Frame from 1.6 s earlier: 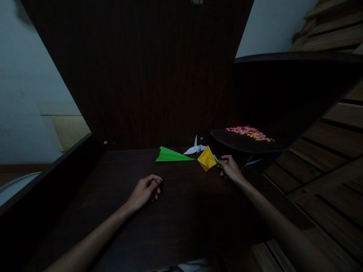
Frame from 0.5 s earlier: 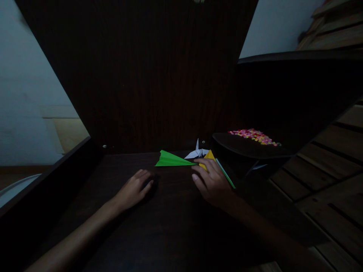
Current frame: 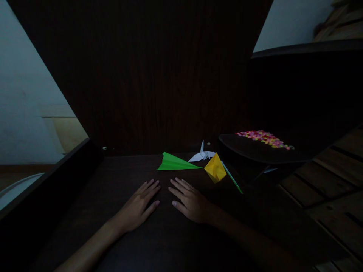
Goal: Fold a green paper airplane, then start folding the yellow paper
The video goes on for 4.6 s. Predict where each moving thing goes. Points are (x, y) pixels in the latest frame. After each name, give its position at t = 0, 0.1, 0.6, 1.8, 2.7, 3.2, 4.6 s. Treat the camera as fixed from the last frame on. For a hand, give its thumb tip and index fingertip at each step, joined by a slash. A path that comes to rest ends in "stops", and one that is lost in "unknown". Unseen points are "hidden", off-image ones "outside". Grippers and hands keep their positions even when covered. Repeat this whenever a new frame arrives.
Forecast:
right hand: (173, 205)/(167, 189) (174, 205)/(168, 189) (175, 207)/(169, 191) (176, 207)/(169, 191) (176, 207)/(169, 190) (176, 207)/(169, 190) (225, 161)/(224, 158)

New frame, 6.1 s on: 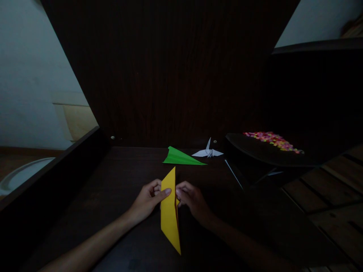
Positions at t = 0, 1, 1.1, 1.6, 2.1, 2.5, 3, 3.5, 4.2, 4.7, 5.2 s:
yellow origami paper boat: (170, 209) (175, 189) (175, 186) (175, 183) (174, 185) (174, 181) (175, 181) (174, 183) (176, 181) (177, 190) (175, 190)
left hand: (172, 191)/(167, 193) (171, 192)/(172, 179) (171, 191)/(170, 176) (173, 196)/(165, 168) (173, 200)/(168, 171) (168, 192)/(171, 180) (167, 198)/(170, 183) (171, 212)/(169, 190) (168, 198)/(166, 198) (166, 191)/(172, 189) (169, 195)/(178, 188)
right hand: (175, 192)/(176, 193) (175, 195)/(177, 183) (173, 201)/(178, 181) (178, 197)/(180, 176) (180, 193)/(181, 181) (183, 191)/(183, 184) (183, 194)/(185, 193) (182, 201)/(184, 195) (183, 196)/(184, 196) (185, 193)/(185, 191) (181, 194)/(183, 188)

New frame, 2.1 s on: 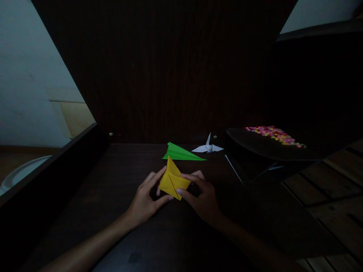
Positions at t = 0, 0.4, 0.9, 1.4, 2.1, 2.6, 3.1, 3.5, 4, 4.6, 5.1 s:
yellow origami paper boat: (174, 181) (173, 177) (174, 177) (174, 179) (175, 177) (176, 186) (175, 186) (172, 191) (169, 197) (171, 201) (171, 201)
left hand: (172, 195)/(167, 167) (167, 188)/(170, 175) (166, 193)/(169, 179) (171, 208)/(168, 186) (167, 194)/(165, 193) (165, 187)/(171, 185) (168, 191)/(177, 184) (167, 186)/(158, 185) (170, 189)/(170, 175) (172, 190)/(174, 183) (173, 191)/(173, 182)
right hand: (180, 189)/(180, 177) (182, 187)/(182, 180) (182, 189)/(184, 189) (181, 196)/(184, 191) (182, 191)/(184, 192) (184, 189)/(184, 187) (181, 189)/(183, 183) (183, 188)/(184, 182) (180, 191)/(188, 178) (179, 192)/(180, 183) (179, 193)/(180, 182)

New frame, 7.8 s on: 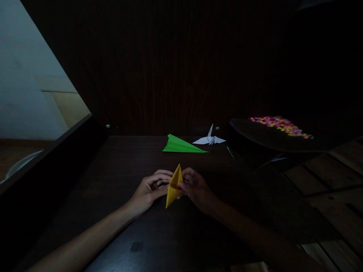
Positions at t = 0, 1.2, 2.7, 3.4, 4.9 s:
yellow origami paper boat: (174, 186) (171, 186) (173, 177) (175, 184) (172, 187)
left hand: (172, 187)/(174, 182) (174, 189)/(173, 184) (168, 183)/(167, 176) (167, 188)/(170, 183) (169, 181)/(171, 173)
right hand: (180, 184)/(182, 178) (177, 184)/(179, 185) (182, 182)/(180, 165) (182, 177)/(181, 163) (181, 178)/(184, 181)

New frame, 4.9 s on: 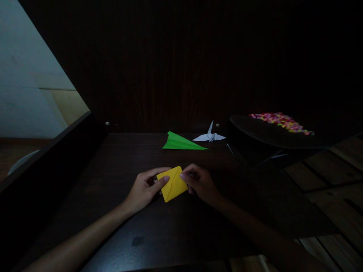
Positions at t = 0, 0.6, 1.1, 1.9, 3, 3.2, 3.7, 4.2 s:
yellow origami paper boat: (172, 184) (173, 175) (172, 178) (170, 181) (173, 175) (174, 174) (172, 171) (175, 169)
left hand: (169, 178)/(171, 170) (163, 170)/(165, 166) (162, 172)/(170, 166) (164, 173)/(169, 172) (170, 181)/(169, 164) (168, 183)/(170, 164) (174, 188)/(175, 173) (170, 185)/(175, 172)
right hand: (181, 175)/(184, 177) (185, 169)/(186, 172) (184, 172)/(182, 165) (181, 174)/(179, 175) (184, 170)/(186, 169) (184, 169)/(188, 169) (182, 172)/(185, 171) (183, 172)/(184, 166)

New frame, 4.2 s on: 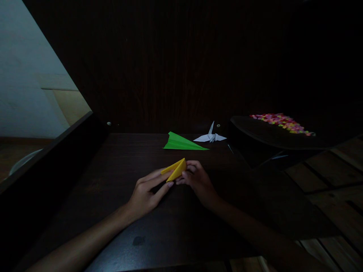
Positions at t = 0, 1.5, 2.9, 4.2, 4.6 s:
left hand: (171, 185)/(176, 172) (171, 180)/(160, 153) (168, 175)/(163, 159) (172, 181)/(171, 164) (172, 182)/(171, 163)
right hand: (184, 172)/(185, 166) (183, 175)/(183, 169) (182, 175)/(186, 164) (179, 184)/(184, 167) (179, 184)/(187, 172)

